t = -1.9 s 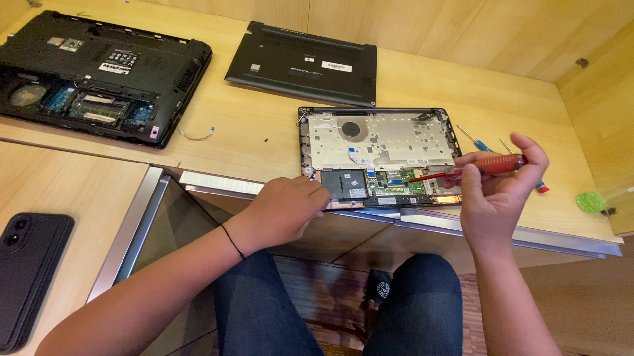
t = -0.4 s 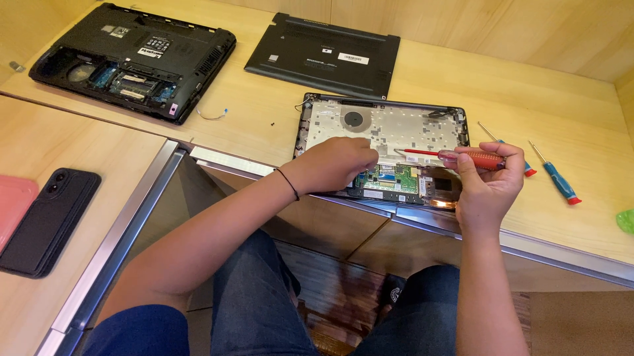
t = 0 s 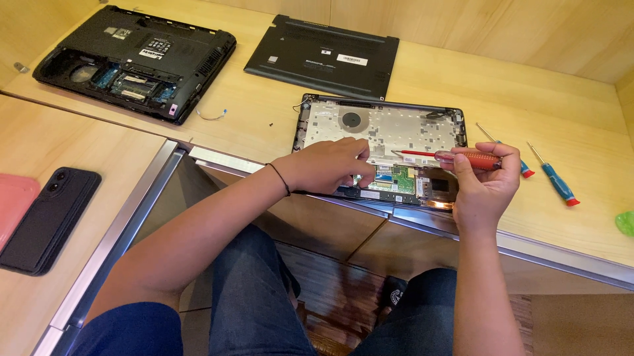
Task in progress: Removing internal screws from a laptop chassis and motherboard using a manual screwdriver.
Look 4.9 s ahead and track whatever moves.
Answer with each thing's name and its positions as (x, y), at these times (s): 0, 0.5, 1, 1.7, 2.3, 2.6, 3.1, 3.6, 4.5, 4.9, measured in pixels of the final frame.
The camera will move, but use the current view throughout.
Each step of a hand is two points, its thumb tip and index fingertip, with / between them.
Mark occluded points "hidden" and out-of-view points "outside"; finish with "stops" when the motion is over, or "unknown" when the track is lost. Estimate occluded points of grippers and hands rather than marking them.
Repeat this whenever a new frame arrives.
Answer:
left hand: (346, 178)/(358, 185) (358, 178)/(360, 181) (350, 175)/(356, 181) (346, 178)/(360, 178) (350, 175)/(352, 176) (352, 172)/(358, 174) (351, 178)/(354, 180) (357, 171)/(355, 170) (356, 161)/(358, 161) (357, 161)/(361, 157)

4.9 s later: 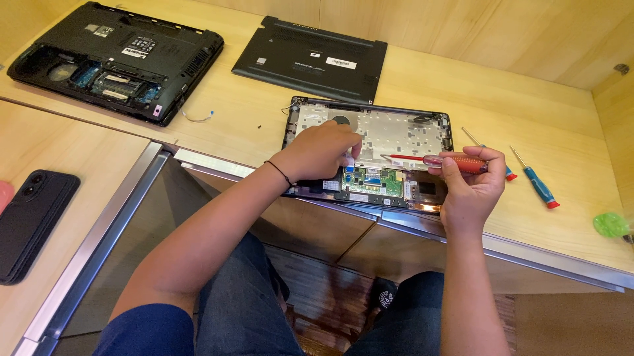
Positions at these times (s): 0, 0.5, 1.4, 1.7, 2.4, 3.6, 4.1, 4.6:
red-handled screwdriver: (439, 162) (439, 162) (439, 163) (439, 162) (441, 165) (447, 164) (448, 166) (458, 172)
white ribbon cable with blue tabs: (348, 161) (349, 161) (353, 158) (352, 161) (337, 150) stops
left hand: (345, 165)/(349, 161) (348, 164)/(352, 161) (351, 158)/(349, 158) (355, 162)/(354, 163) (369, 187)/(366, 182) (368, 172)/(380, 176) (379, 171)/(381, 176) (370, 165)/(373, 169)
right hand: (446, 158)/(466, 152) (445, 158)/(467, 151) (446, 159)/(467, 151) (446, 159)/(468, 151) (450, 159)/(472, 150) (459, 160)/(482, 153) (460, 160)/(484, 154) (466, 161)/(509, 155)

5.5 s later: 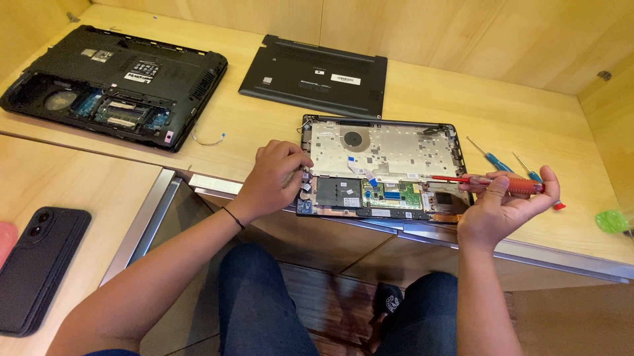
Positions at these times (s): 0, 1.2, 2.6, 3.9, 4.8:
red-handled screwdriver: (485, 183) (344, 149) (261, 100) (243, 106) (237, 107)
small blue screwdriver with red cap: (494, 160) (494, 160) (494, 160) (360, 148) (312, 150)
small blue screwdriver with red cap: (536, 178) (536, 178) (537, 181) (413, 156) (413, 156)
left hand: (299, 171)/(311, 165) (287, 158)/(301, 153) (243, 120)/(248, 112) (233, 128)/(235, 119) (299, 169)/(306, 163)
right hand: (503, 172)/(537, 171) (354, 140)/(381, 115) (549, 189)/(559, 184) (366, 142)/(371, 124) (310, 149)/(313, 134)

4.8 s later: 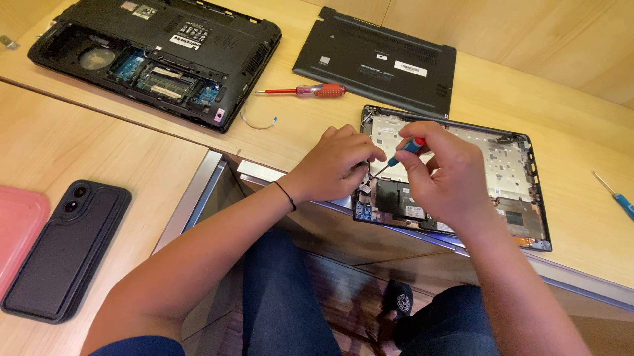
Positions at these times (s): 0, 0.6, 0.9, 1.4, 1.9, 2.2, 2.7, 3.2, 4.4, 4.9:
red-handled screwdriver: (305, 91) (305, 91) (305, 91) (305, 91) (305, 91) (305, 91) (314, 98) (433, 140) (419, 142) (418, 142)
small blue screwdriver with red cap: (400, 155) (397, 155) (394, 154) (390, 152) (385, 150) (468, 136) (594, 192) (533, 188) stops
left hand: (366, 170)/(376, 164) (378, 167)/(396, 154) (390, 164)/(392, 164) (390, 163)/(391, 164) (391, 168)/(374, 161) (308, 120)/(332, 99) (288, 103)/(298, 103) (392, 162)/(409, 150) (361, 160)/(377, 157) (364, 161)/(378, 157)
right hand: (396, 153)/(404, 137) (444, 161)/(410, 155) (404, 157)/(392, 151) (392, 140)/(408, 141) (401, 162)/(379, 160) (481, 128)/(478, 126) (591, 198)/(584, 184) (427, 130)/(468, 90) (422, 133)/(446, 110) (421, 132)/(448, 110)

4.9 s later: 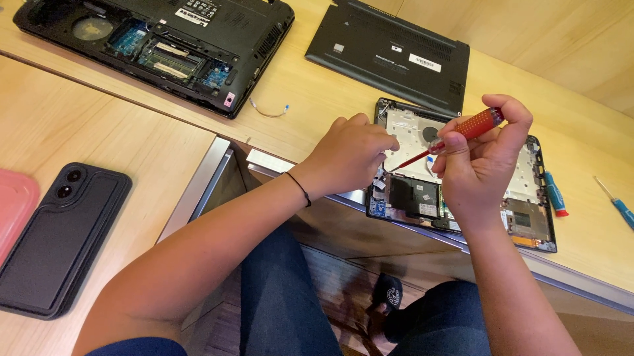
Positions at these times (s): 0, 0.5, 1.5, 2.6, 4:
red-handled screwdriver: (449, 140) (441, 139) hidden (459, 154) (464, 164)
left hand: (382, 156)/(396, 153) (382, 156)/(397, 152) (411, 158)/(425, 155) (399, 166)/(415, 159) (387, 171)/(404, 173)
right hand: (451, 130)/(485, 109) (433, 133)/(466, 114) (426, 137)/(447, 151) (465, 160)/(457, 147) (509, 178)/(458, 163)

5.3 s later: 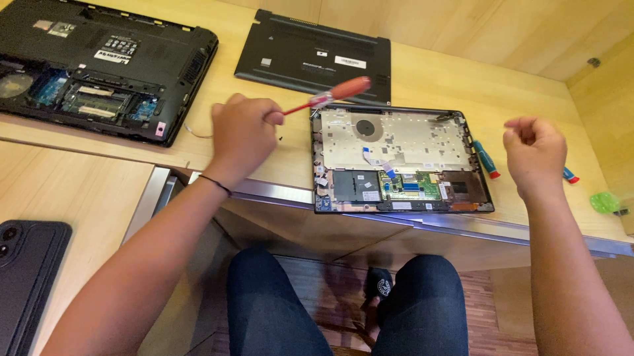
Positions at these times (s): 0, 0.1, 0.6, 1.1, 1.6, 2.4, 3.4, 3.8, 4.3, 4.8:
red-handled screwdriver: (319, 100) (294, 90) (260, 99) (269, 106) stops
small blue screwdriver with red cap: (482, 155) (482, 155) (504, 139) (391, 157) (387, 156) (383, 152) (359, 151) (362, 147) hidden hidden
left hand: (272, 116)/(283, 123) (244, 107)/(258, 114) (211, 118)/(227, 117) (228, 120)/(234, 110) (229, 120)/(235, 110) (218, 122)/(232, 119) (226, 118)/(234, 115) (296, 134)/(306, 127) (374, 155)/(368, 144) (375, 161)/(364, 150)
right hand: (506, 134)/(504, 127) (495, 153)/(496, 151) (520, 145)/(516, 139) (407, 143)/(400, 149) (404, 141)/(398, 147) (409, 139)/(393, 140) (368, 155)/(356, 148) (379, 137)/(355, 133) (359, 142)/(363, 124) (359, 140)/(373, 141)

